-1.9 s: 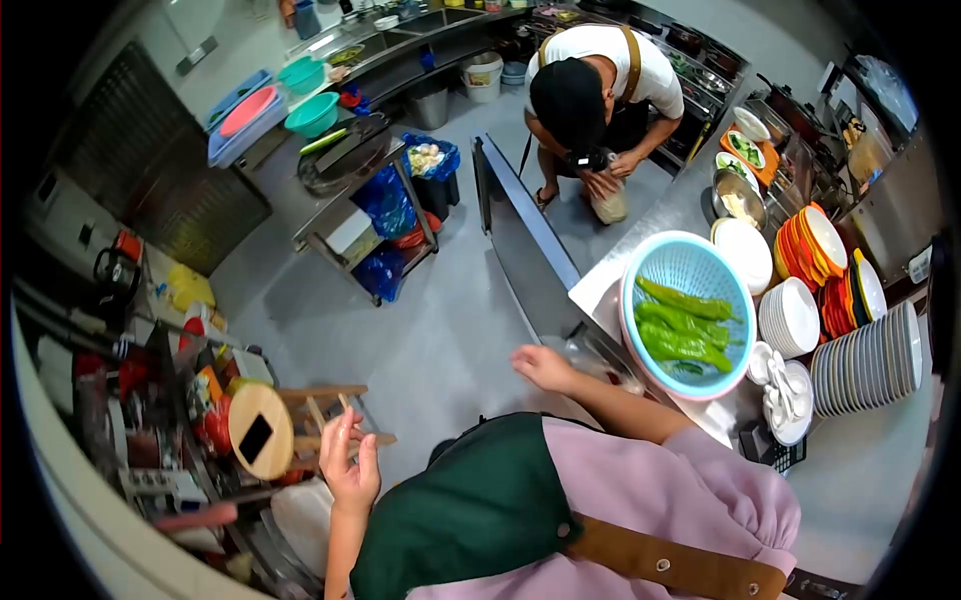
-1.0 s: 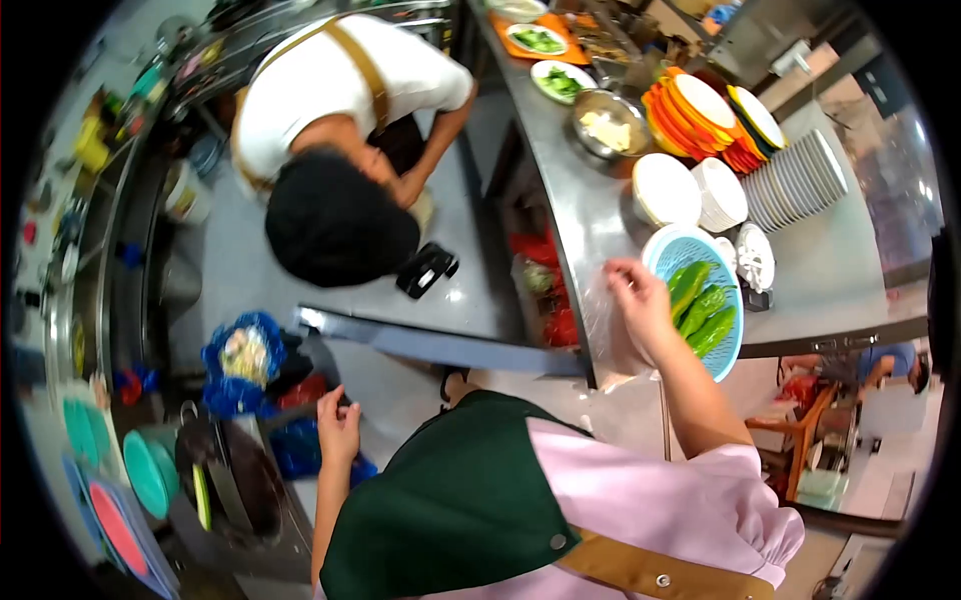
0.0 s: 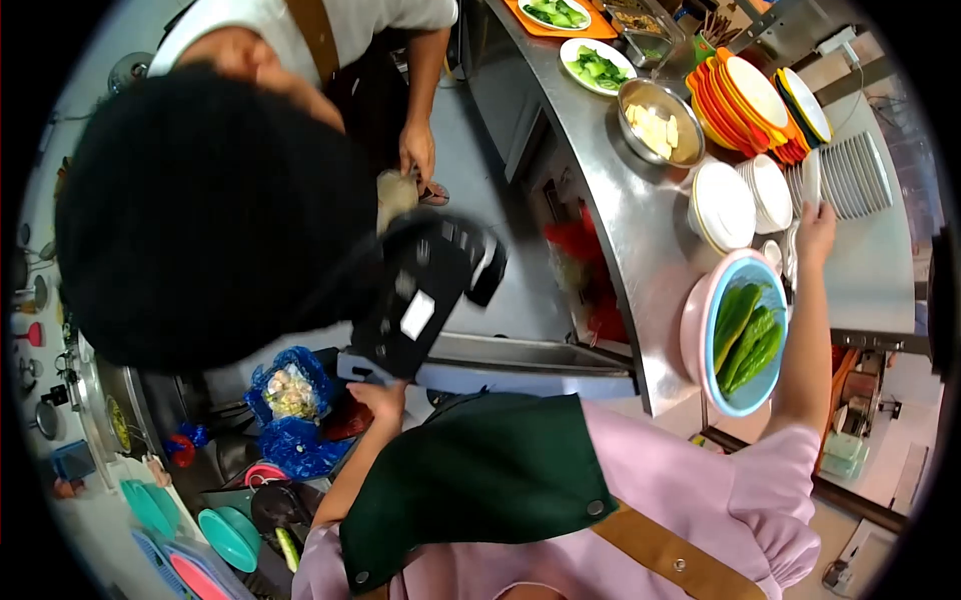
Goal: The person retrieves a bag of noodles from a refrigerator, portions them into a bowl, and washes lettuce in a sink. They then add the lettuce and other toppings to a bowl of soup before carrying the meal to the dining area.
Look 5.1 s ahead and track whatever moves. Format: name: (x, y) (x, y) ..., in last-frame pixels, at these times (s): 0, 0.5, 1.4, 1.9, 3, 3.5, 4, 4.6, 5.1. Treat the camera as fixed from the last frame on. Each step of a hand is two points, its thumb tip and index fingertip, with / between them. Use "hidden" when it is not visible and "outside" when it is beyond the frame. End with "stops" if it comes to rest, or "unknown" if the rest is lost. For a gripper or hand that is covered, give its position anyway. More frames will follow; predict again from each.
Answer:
white shallow bowl: (811, 183) (449, 390) (346, 301) (329, 332) (353, 262) (279, 209) (256, 68) outside outside
steel refrigerator door: (488, 367) (488, 367) (488, 367) (488, 367) (494, 358) (472, 272) stops
left hand: (407, 377)/(346, 381) (411, 380)/(436, 373) (316, 343)/(311, 337) (316, 382)/(299, 376) (345, 297)/(336, 295) (255, 239)/(266, 243) (231, 85)/(244, 91) (259, 6)/(262, 14) (279, 1)/outside
right hand: (807, 209)/(814, 210) (490, 441)/(482, 433) (582, 320)/(594, 311) (582, 304)/(591, 290) (507, 302)/(508, 295) (454, 271)/(450, 245) (485, 231)/(485, 226) (449, 264)/(465, 260) (402, 315)/(421, 309)

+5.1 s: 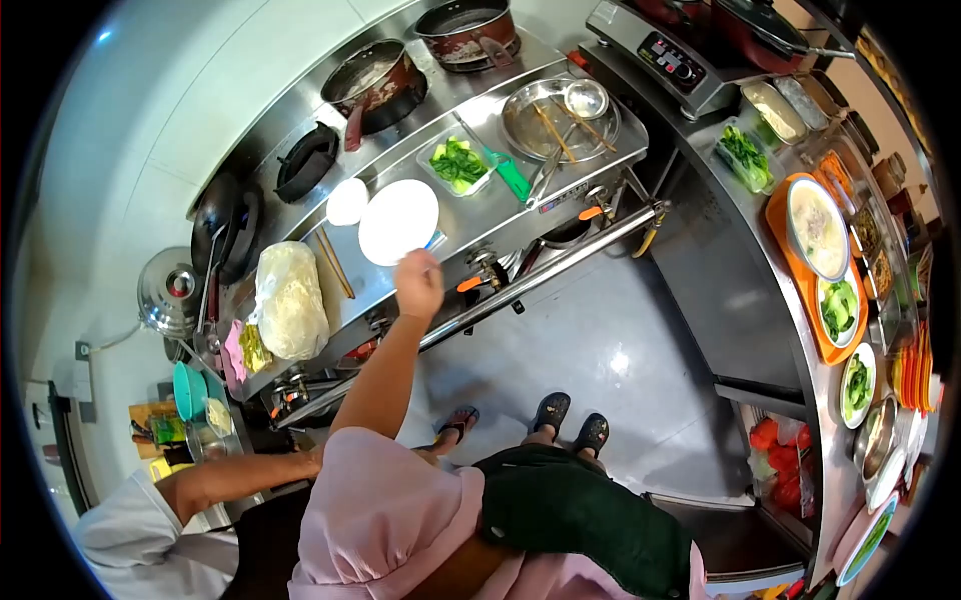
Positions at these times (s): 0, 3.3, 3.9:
steel refrigerator door: (728, 543) (731, 557) (738, 578)
left hand: (425, 262)/(419, 255) (790, 381)/(788, 375) (757, 455)/(776, 442)
right hand: (676, 579)/(687, 569) (748, 593)/outside outside

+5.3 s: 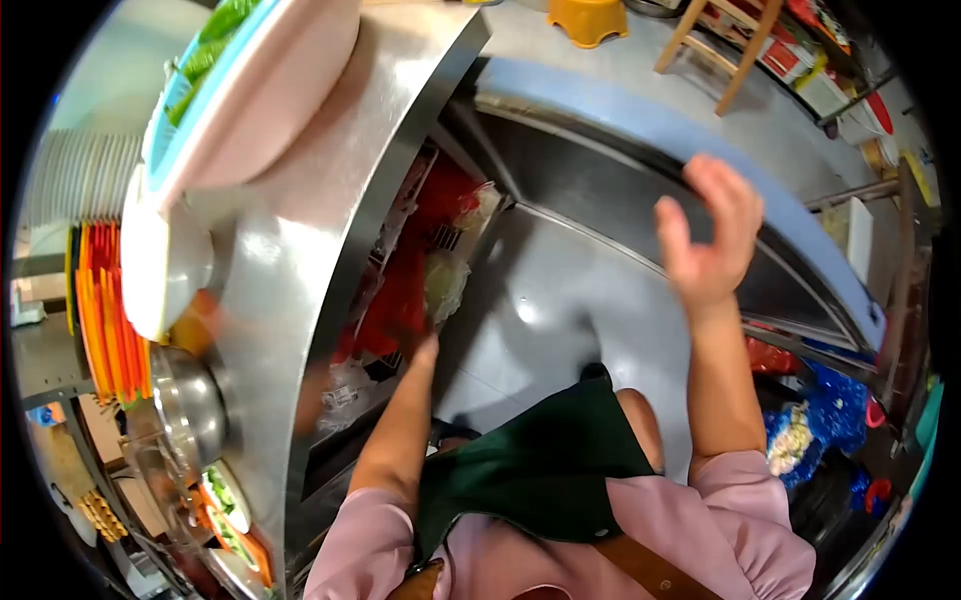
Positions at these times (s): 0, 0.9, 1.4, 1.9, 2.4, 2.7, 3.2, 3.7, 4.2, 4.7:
steel refrigerator door: (653, 195) (563, 218) stops
red plastic bag with a green gourd: hidden (468, 253) (505, 298) (547, 259) (558, 253) (489, 226) (484, 230) (518, 296) (468, 261) hidden
small clear plastic noodle bag: hidden hidden hidden hidden (414, 320) (417, 351) (420, 355) (500, 358) (418, 332) (425, 400)
bunch of white noodles: hidden hidden hidden hidden (417, 326) (424, 360) (427, 363) (505, 368) (423, 336) (427, 413)
left hand: (433, 313)/(391, 322) (409, 294)/(413, 295) (382, 257)/(377, 260) (372, 238)/(371, 234) (372, 325)/(380, 315) (383, 342)/(388, 342) (380, 345)/(389, 344) (490, 311)/(513, 310) (386, 312)/(383, 311) (388, 370)/(390, 360)
right hand: (666, 203)/(688, 172) (457, 253)/(449, 247) (492, 297)/(474, 299) (534, 281)/(524, 271) (537, 272)/(535, 256) (454, 249)/(458, 236) (444, 255)/(450, 242) (496, 304)/(481, 298) (439, 281)/(432, 264) (513, 306)/(498, 279)

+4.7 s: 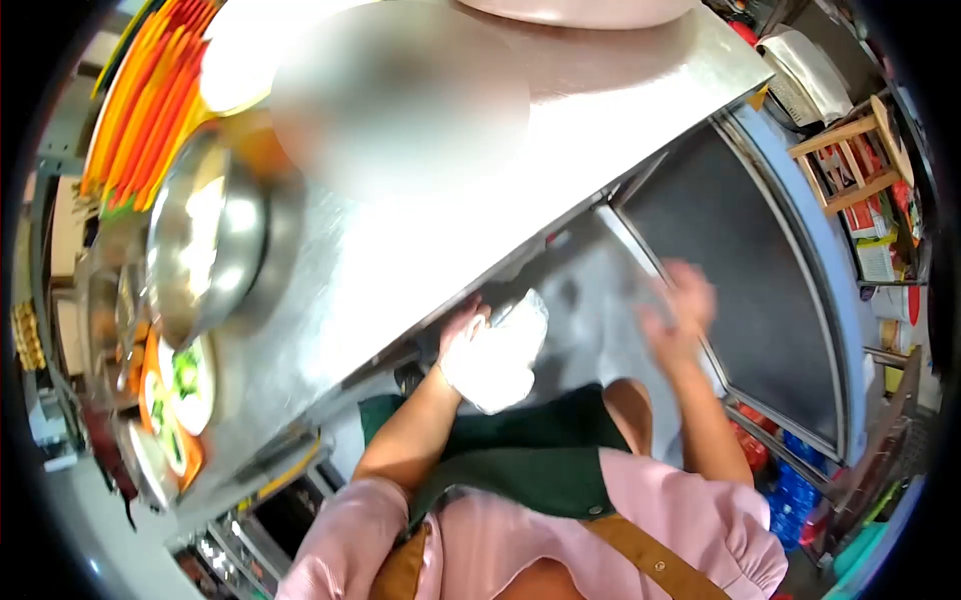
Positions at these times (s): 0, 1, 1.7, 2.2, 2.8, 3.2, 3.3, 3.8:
small clear plastic noodle bag: (495, 357) outside outside outside outside outside outside outside
bunch of white noodles: (493, 372) outside outside outside outside stops
left hand: (467, 308)/(477, 299) outside outside outside outside outside outside outside
right hand: (654, 307)/(662, 278) outside/(342, 574) outside outside outside outside outside outside

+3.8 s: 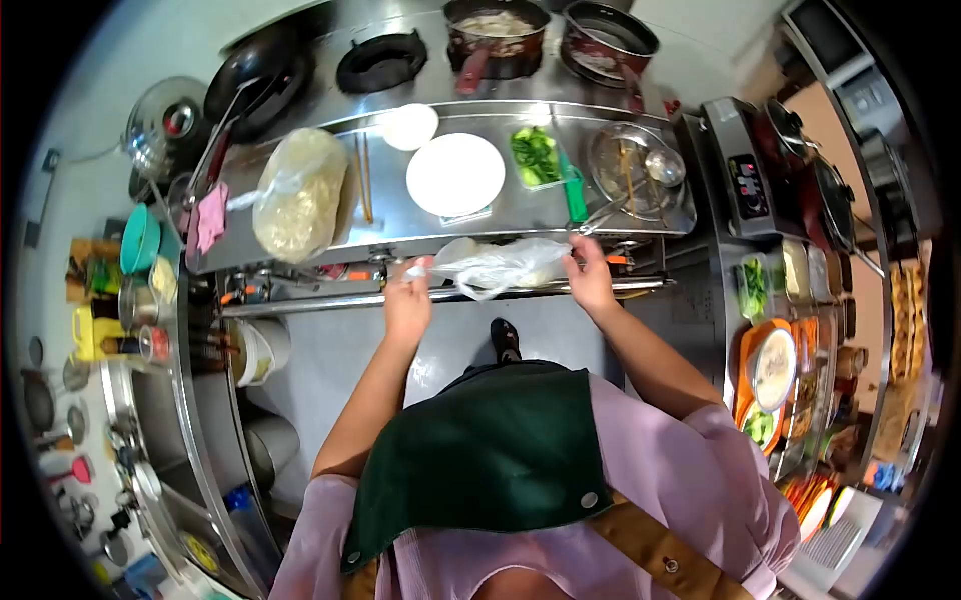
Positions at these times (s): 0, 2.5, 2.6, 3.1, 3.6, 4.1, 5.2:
small clear plastic noodle bag: (495, 267) hidden hidden (481, 270) (490, 276) (479, 277) (473, 259)
bunch of white noodles: (493, 273) hidden hidden (494, 279) (510, 275) (491, 281) (482, 96)

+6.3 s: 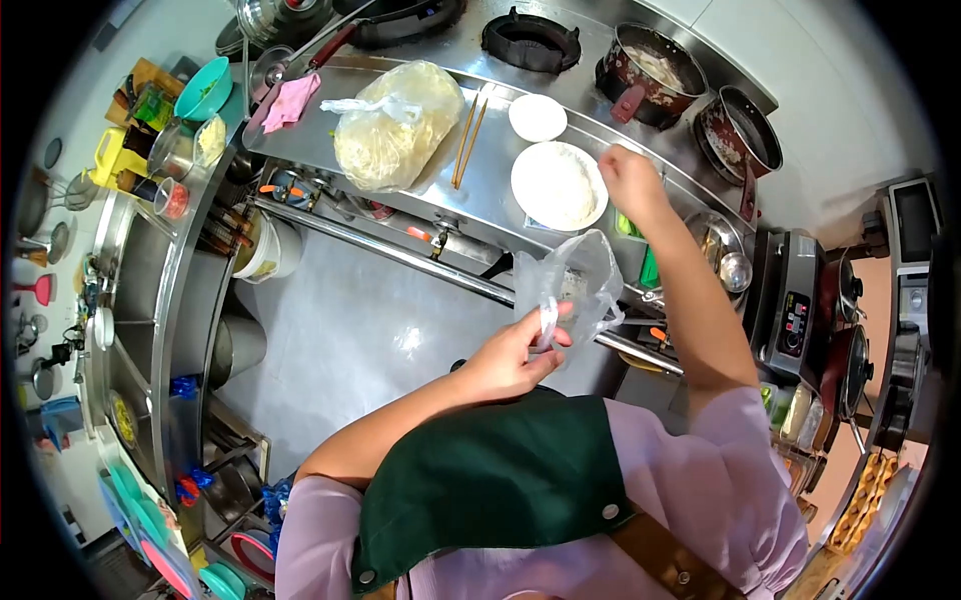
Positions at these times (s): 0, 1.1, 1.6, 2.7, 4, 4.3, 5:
small clear plastic noodle bag: (571, 291) (566, 313) (573, 348) (579, 338) (516, 309) (530, 307) (527, 289)
left hand: (556, 360)/(570, 308) (518, 350)/(520, 306) (570, 405)/(583, 388) (514, 354)/(509, 325) (500, 309)/(492, 293) (505, 292)/(505, 289) (487, 274)/(484, 276)
right hand: (607, 176)/(605, 169) (575, 242)/(568, 240) (620, 235)/(613, 236) unknown

